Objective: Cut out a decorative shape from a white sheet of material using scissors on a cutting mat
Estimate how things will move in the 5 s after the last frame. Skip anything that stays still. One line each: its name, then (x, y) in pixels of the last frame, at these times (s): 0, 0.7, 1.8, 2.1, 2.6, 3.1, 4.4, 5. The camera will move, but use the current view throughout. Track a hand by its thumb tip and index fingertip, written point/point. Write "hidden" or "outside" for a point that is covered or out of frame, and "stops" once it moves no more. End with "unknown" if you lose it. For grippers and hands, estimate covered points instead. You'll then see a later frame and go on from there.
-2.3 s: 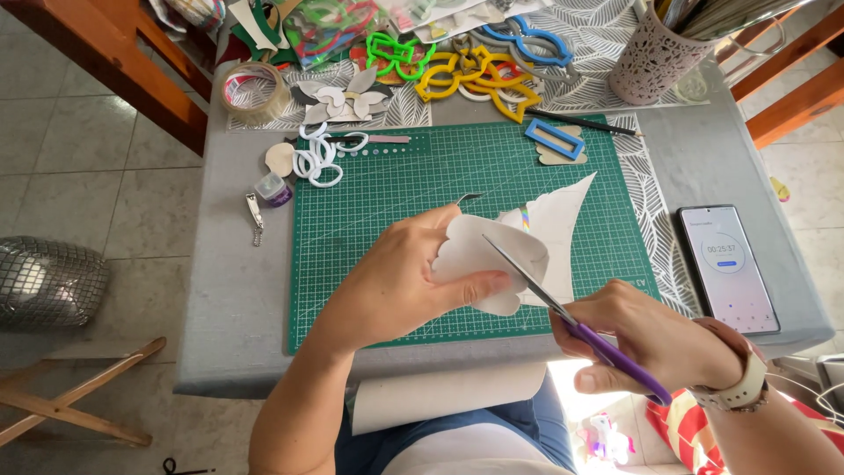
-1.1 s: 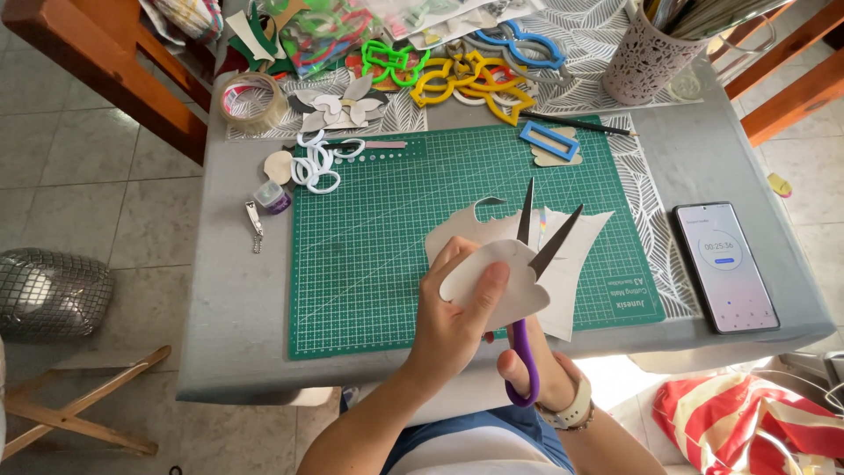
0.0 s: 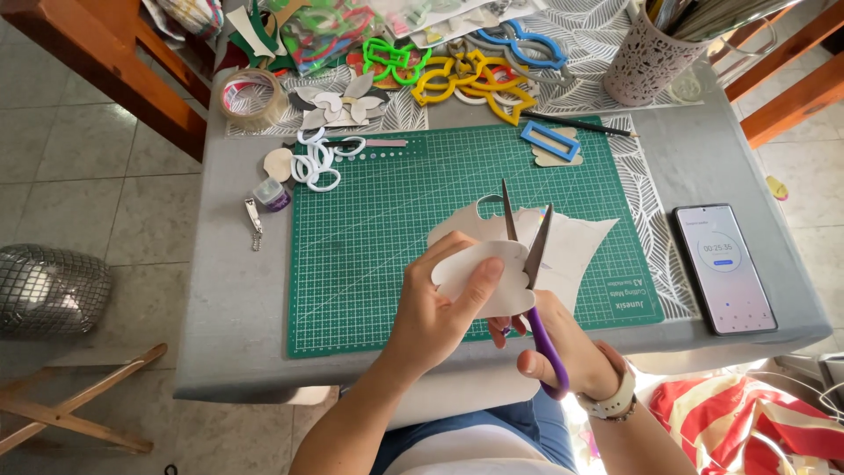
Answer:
purple-handled scissors: (529, 298) (533, 304) (534, 303) (522, 301) (524, 265) (527, 265) (534, 306) (534, 306)
small white scalloped cutout: (485, 277) (474, 283) (493, 293) (491, 290) (514, 301) (518, 304) (496, 304) (478, 293)
left hand: (497, 264)/(497, 274) (494, 271)/(478, 280) (508, 273)/(489, 299) (498, 262)/(490, 268) (500, 263)/(495, 286) (501, 267)/(495, 292) (506, 274)/(503, 285) (501, 268)/(494, 274)
right hand: (527, 361)/(497, 341) (540, 365)/(550, 343) (536, 376)/(524, 350) (523, 363)/(498, 340) (514, 357)/(480, 355) (514, 359)/(490, 360) (529, 367)/(525, 357) (531, 369)/(545, 351)

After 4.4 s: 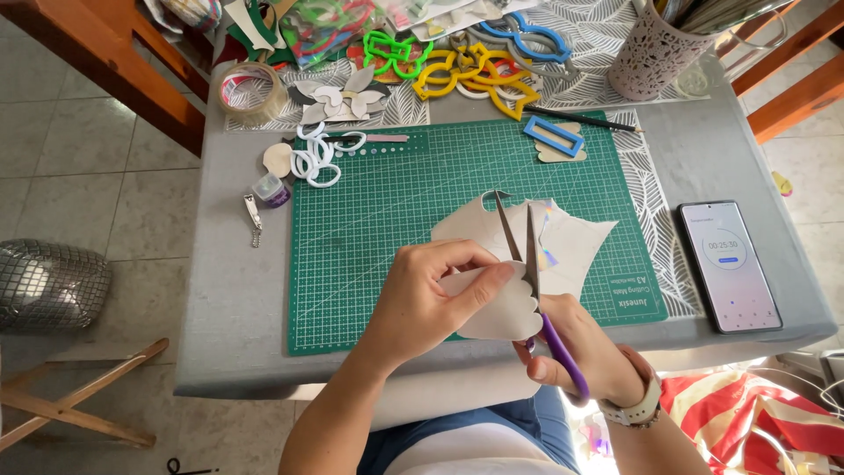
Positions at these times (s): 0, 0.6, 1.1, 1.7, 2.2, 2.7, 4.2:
purple-handled scissors: (537, 303) (537, 304) (626, 269) (646, 276) (662, 253) (617, 213) (555, 214)
small white scalloped cutout: (498, 302) (480, 291) (450, 226) (397, 190) stops
large white sheet of material: (549, 251) (549, 251) (549, 251) (549, 251) (549, 251) (520, 245) (421, 280)
left hand: (509, 271)/(505, 283) (504, 265)/(496, 272) (448, 213)/(455, 199) (392, 175)/(390, 145) (512, 313)/(481, 279) (463, 220)/(410, 237) (428, 228)/(469, 210)
right hand: (532, 366)/(528, 355) (534, 368)/(548, 350) (596, 315)/(600, 325) (608, 291)/(608, 305) (600, 267)/(621, 279) (575, 239)/(607, 238) (529, 261)/(525, 239)

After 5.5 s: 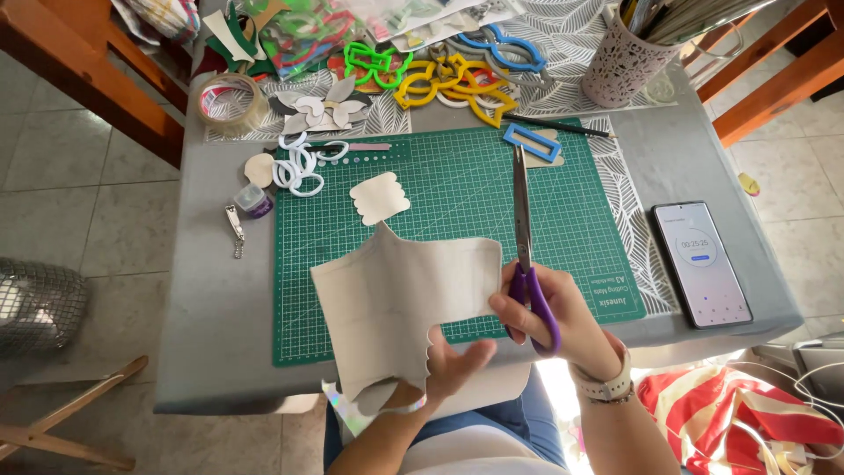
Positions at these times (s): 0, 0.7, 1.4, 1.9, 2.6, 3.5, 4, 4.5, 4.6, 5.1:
purple-handled scissors: (525, 264) (508, 362) (495, 338) stops
left hand: (475, 330)/(490, 332) (457, 271)/(451, 316) (467, 276)/(486, 270) (470, 282)/(490, 276) (473, 282)/(492, 302) (477, 286)/(488, 319) (478, 288)/(489, 316) (480, 288)/(489, 314) (480, 289)/(488, 313) (481, 290)/(480, 314)
right hand: (492, 301)/(504, 303) (506, 419)/(498, 403) (480, 383)/(479, 370) (484, 392)/(483, 378) (479, 388)/(491, 382) (483, 392)/(487, 379) (480, 392)/(491, 380) (479, 390)/(492, 380) stops

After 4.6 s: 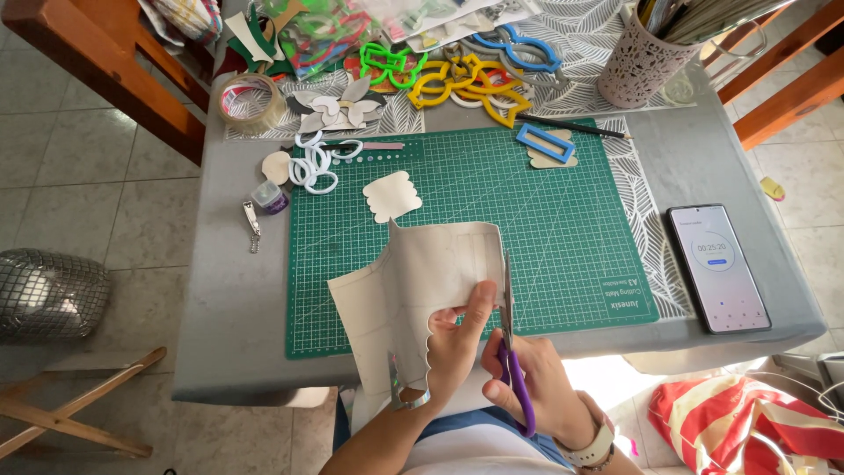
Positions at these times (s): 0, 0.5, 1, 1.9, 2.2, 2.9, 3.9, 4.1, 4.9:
purple-handled scissors: (508, 339) (509, 338) (513, 336) (518, 330) (519, 331) (525, 330) (537, 319) (540, 318) (621, 288)
large white sheet of material: (411, 301) (412, 301) (418, 303) (421, 307) (422, 307) (426, 312) (433, 312) (435, 310) (472, 288)
left hand: (490, 287)/(498, 312) (491, 288)/(490, 312) (499, 299)/(467, 320) (503, 305)/(505, 339) (504, 304)/(501, 345) (513, 311)/(506, 370) (527, 310)/(516, 377) (529, 306)/(515, 373) (530, 321)/(497, 333)
right hand: (486, 386)/(500, 379) (484, 383)/(503, 382) (491, 383)/(504, 377) (496, 380)/(509, 374) (496, 376)/(511, 377) (501, 375)/(511, 374) (510, 360)/(517, 365) (512, 355)/(518, 364) (576, 305)/(568, 305)

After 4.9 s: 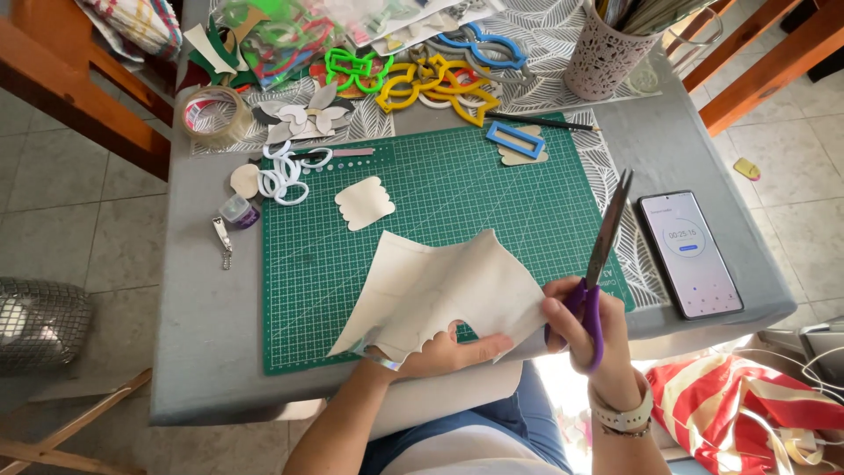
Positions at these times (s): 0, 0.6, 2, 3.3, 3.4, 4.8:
purple-handled scissors: (591, 281) (545, 301) (506, 348) (516, 343) (516, 343) (486, 338)
large white sheet of material: (446, 290) (431, 269) (431, 262) (459, 270) stops
left hand: (504, 320)/(475, 334) (483, 296)/(442, 317) (482, 284)/(435, 304) (503, 307)/(425, 319) (502, 308)/(427, 317) (461, 299)/(457, 315)
right hand: (548, 302)/(541, 301) (512, 327)/(512, 342) (486, 394)/(499, 387) (493, 390)/(504, 382) (492, 389)/(507, 383) (483, 389)/(490, 380)

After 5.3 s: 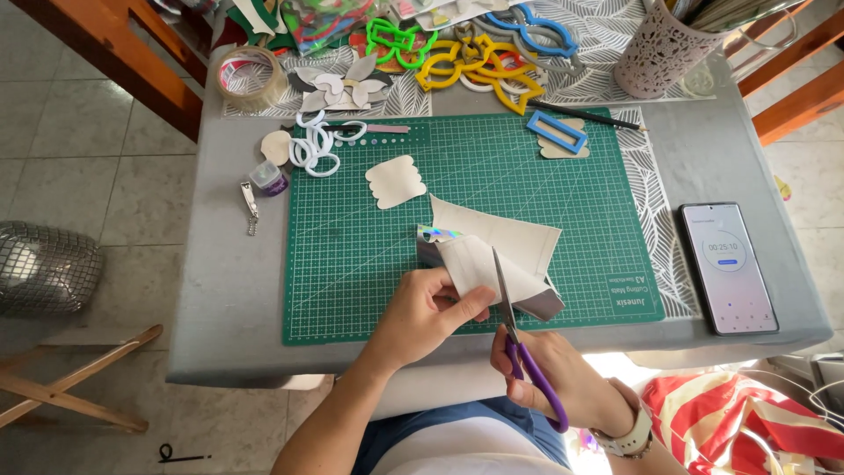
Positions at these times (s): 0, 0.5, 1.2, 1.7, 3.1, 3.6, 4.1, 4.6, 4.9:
large white sheet of material: (491, 257) (488, 257) (493, 259) (495, 261) (497, 265) (499, 264) (501, 267) stops
right hand: (509, 386)/(511, 377) (506, 387)/(509, 380) (505, 391)/(520, 391) (503, 396)/(516, 387) (503, 394)/(523, 394) (502, 393)/(522, 397) (502, 388)/(520, 394) stops

